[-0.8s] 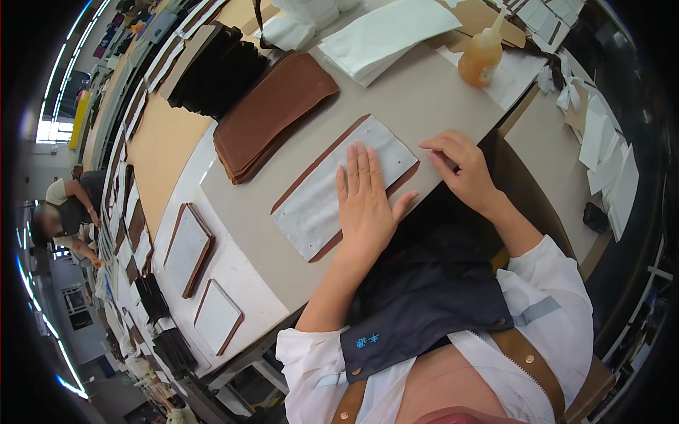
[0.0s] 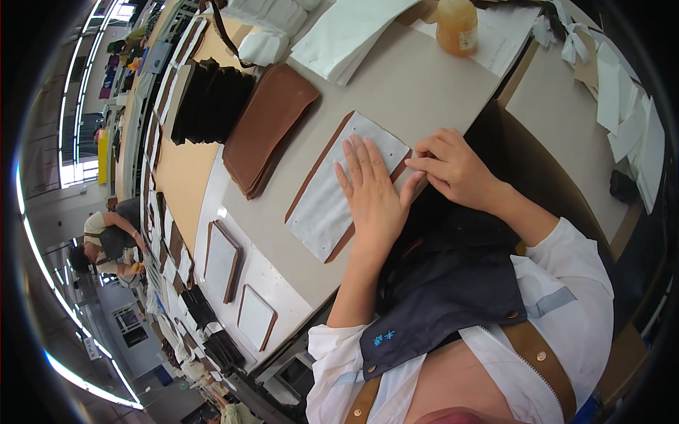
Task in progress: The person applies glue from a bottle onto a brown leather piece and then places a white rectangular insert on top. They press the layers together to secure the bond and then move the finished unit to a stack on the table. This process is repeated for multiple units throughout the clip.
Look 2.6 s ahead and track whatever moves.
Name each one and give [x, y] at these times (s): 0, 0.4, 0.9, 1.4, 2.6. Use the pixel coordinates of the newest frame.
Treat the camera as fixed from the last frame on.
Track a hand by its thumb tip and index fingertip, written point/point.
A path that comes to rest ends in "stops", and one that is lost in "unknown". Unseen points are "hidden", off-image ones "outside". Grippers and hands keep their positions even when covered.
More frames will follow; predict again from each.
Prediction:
left hand: [422, 175]/[364, 142] [433, 172]/[365, 139] [430, 152]/[385, 123] [307, 257]/[303, 249] [355, 216]/[345, 201]
right hand: [425, 173]/[414, 163] [427, 173]/[412, 164] [426, 171]/[415, 163] [393, 183]/[385, 178] [373, 189]/[367, 189]

